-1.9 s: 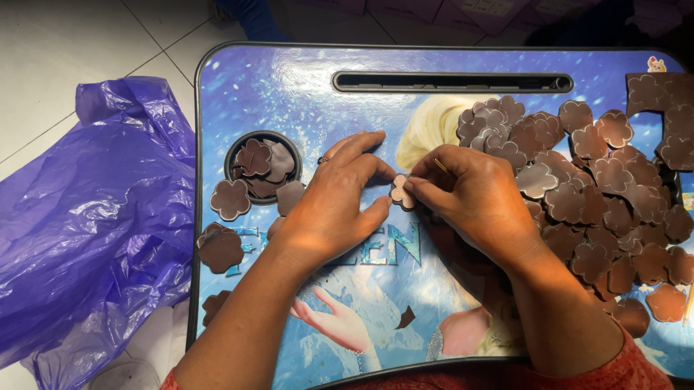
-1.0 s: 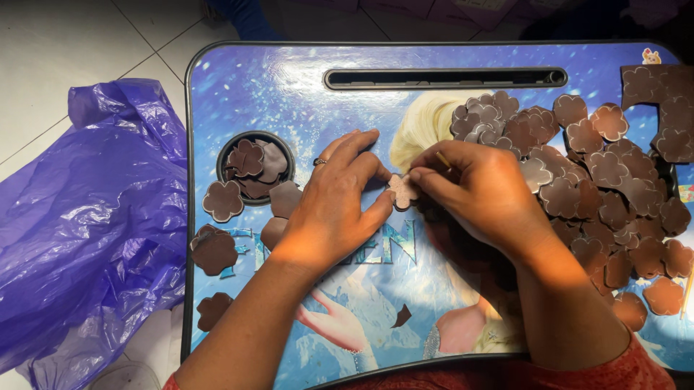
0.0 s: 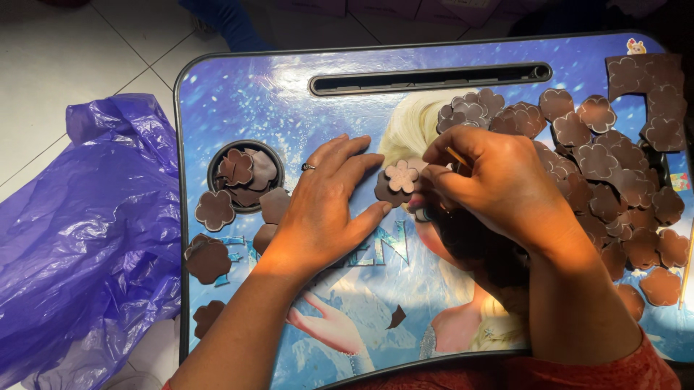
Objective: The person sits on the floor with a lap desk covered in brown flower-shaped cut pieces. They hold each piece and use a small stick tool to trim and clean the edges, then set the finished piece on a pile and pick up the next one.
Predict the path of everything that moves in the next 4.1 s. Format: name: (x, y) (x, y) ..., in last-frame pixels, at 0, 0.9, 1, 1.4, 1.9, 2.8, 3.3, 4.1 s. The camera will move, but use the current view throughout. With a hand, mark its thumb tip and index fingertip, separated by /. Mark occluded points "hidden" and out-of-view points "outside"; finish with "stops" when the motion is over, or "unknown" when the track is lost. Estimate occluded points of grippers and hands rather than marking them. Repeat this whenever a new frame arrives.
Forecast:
pale flower-shaped template: (402, 175) (420, 175) (418, 173) (405, 173) (417, 170) (386, 186) stops
brown flower-shaped piece: (390, 190) (362, 159) (361, 158) (363, 157) (387, 185) stops
thin stick tool: (453, 156) (441, 162) (439, 163) (434, 166) (470, 146) (417, 167) stops
left hand: (387, 208)/(377, 156) (359, 174)/(348, 143) (363, 174)/(340, 141) (360, 179)/(351, 141) (383, 210)/(370, 174) (371, 204)/(366, 180) stops
right hand: (427, 173)/(432, 159) (426, 155)/(414, 143) (419, 161)/(405, 151) (417, 183)/(426, 159) (431, 158)/(431, 150) (394, 176)/(387, 163) stops

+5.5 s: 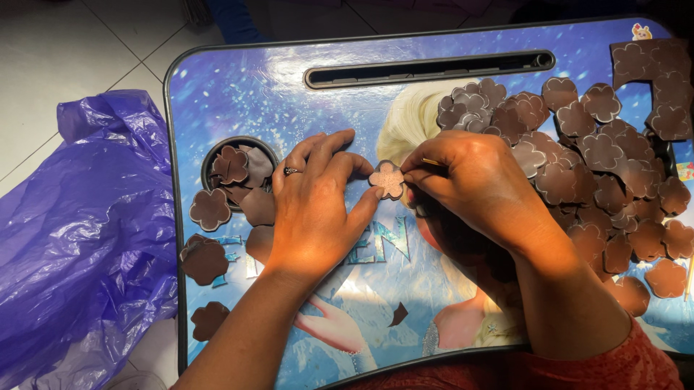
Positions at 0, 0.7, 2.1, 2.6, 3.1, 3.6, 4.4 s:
left hand: (377, 194)/(366, 173) (378, 193)/(367, 169) (384, 225)/(384, 218) (404, 217)/(386, 182) (384, 225)/(389, 170) (383, 220)/(384, 178) (395, 193)/(389, 175)
right hand: (411, 176)/(408, 162) (412, 184)/(409, 165) (406, 153)/(407, 157) (415, 140)/(414, 145) (409, 160)/(419, 162) (416, 155)/(429, 158) (413, 163)/(421, 164)

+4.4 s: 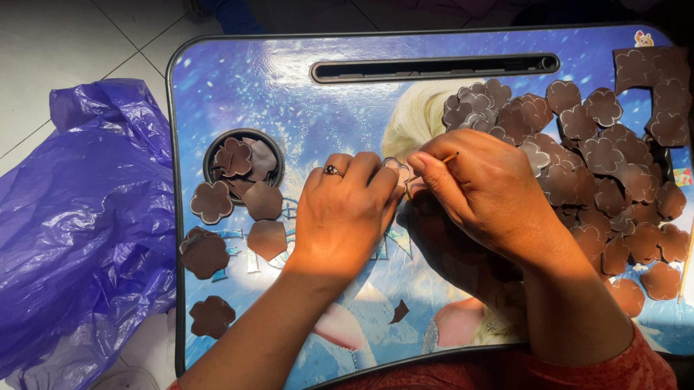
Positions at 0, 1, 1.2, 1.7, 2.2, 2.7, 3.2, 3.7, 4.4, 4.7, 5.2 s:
thin stick tool: (438, 165) (438, 165) (435, 171) (427, 175) (421, 181) (444, 159) (426, 180) (424, 186) (432, 171) stops
left hand: (398, 191)/(392, 173) (396, 190)/(391, 172) (388, 188)/(389, 175) (382, 188)/(385, 177) (386, 183)/(383, 180) (385, 214)/(390, 171) (384, 235)/(378, 241) (384, 238)/(376, 242) (390, 230)/(384, 236) stops
right hand: (418, 161)/(425, 162) (412, 164)/(418, 166) (410, 171)/(415, 177) (401, 175)/(411, 175) (396, 183)/(405, 178) (432, 147)/(434, 159) (398, 178)/(403, 177) (397, 186)/(401, 182) (404, 167)/(409, 169) stops

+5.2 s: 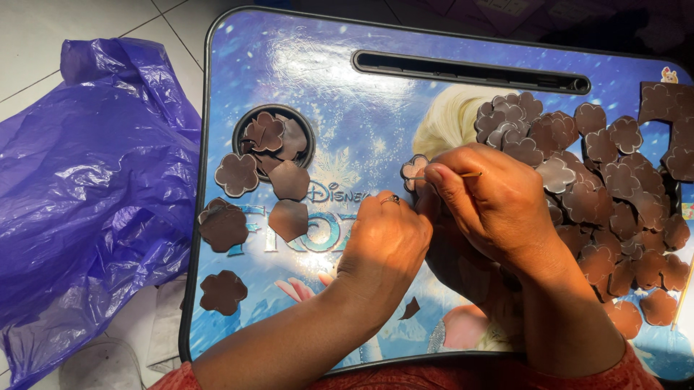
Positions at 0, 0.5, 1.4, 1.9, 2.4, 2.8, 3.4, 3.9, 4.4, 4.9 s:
pale flower-shaped template: (418, 172) (417, 173) (414, 174) (404, 177) (393, 180) (381, 176) (345, 125) (358, 139) (380, 160) (374, 167)
brown flower-shaped piece: (416, 173) (416, 174) (415, 172) (409, 174) (402, 178) (394, 175) (397, 170) (404, 171) (569, 204) (567, 207)
thin stick tool: (458, 177) (456, 180) (473, 161) (466, 160) (456, 165) (497, 131) (425, 164) (441, 177) hidden hidden
left hand: (401, 233)/(394, 237) (400, 232)/(390, 237) (431, 238)/(415, 171) (427, 238)/(412, 176) (419, 236)/(411, 172) (405, 193)/(401, 154) (368, 130)/(340, 94) (388, 149)/(358, 98) (413, 176)/(400, 127) (413, 181)/(408, 134)
right hand: (434, 169)/(437, 173) (426, 173)/(427, 170) (454, 145)/(452, 153) (447, 148)/(449, 154) (439, 155)/(441, 158) (484, 126)/(467, 152) (413, 177)/(423, 158) (419, 179)/(429, 156) (612, 221)/(622, 199) (518, 323)/(536, 308)

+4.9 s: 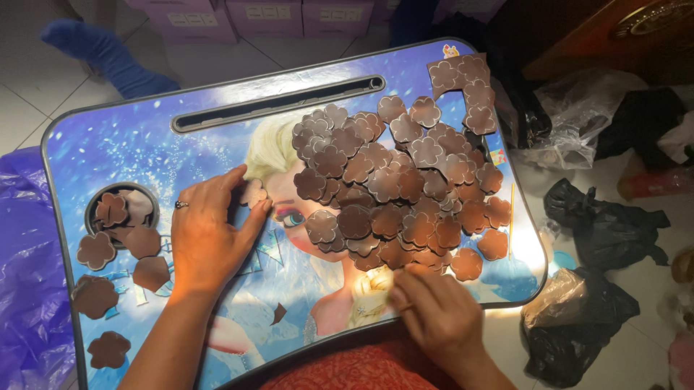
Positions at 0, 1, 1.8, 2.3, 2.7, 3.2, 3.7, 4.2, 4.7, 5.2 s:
pale flower-shaped template: (255, 195) hidden (323, 235) (323, 235) (323, 235) (321, 241) (320, 232) (284, 242) (281, 245) (289, 245)
thin stick tool: hidden hidden hidden hidden (394, 280) (327, 253) (340, 226) (300, 214) (299, 221) (302, 226)
brown flower-shaped piece: (112, 209) (112, 209) (103, 192) (106, 205) (205, 228) (238, 241) (245, 254) stops
left hand: (266, 203)/(242, 168) (320, 266)/(296, 214) (113, 196)/(109, 184) (95, 214)/(101, 203) (192, 238)/(193, 214) (240, 253)/(236, 219) (264, 281)/(234, 248) (262, 270)/(238, 249) (257, 271)/(237, 254) (243, 266)/(234, 244)
right hand: (393, 293)/(400, 276) (392, 255)/(398, 249) (377, 244)/(386, 240) (387, 257)/(395, 251) (375, 269)/(381, 261) (311, 264)/(315, 230) (319, 232)/(323, 229) (278, 231)/(286, 226) (278, 236)/(291, 237) (279, 239)/(293, 238)

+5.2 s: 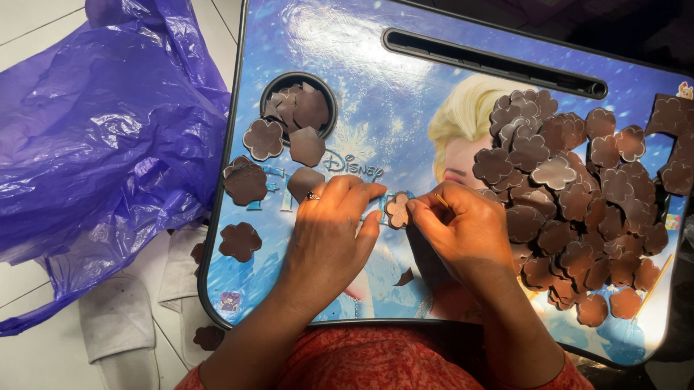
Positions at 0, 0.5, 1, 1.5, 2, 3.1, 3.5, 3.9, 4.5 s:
pale flower-shaped template: (398, 210) (397, 210) (400, 210) (399, 211) (398, 212) (408, 204) (413, 203) stops
thin stick tool: (442, 202) (441, 202) (463, 205) (450, 224) (447, 224) (465, 246) (444, 230) (448, 235) (446, 235)
brown flower-shaped piece: (397, 210) (398, 210) (401, 209) (401, 209) (401, 211) (406, 205) stops
left hand: (377, 216)/(379, 191) (378, 216)/(378, 194) (392, 223)/(385, 204) (391, 224)/(381, 205) (391, 225)/(381, 205) (386, 257)/(403, 212) (395, 255)/(403, 215) stops
right hand: (413, 204)/(424, 208) (413, 204)/(424, 209) (437, 206)/(438, 199) (423, 216)/(425, 202) (421, 213)/(421, 203) (441, 233)/(436, 226) (420, 220)/(417, 219) stops

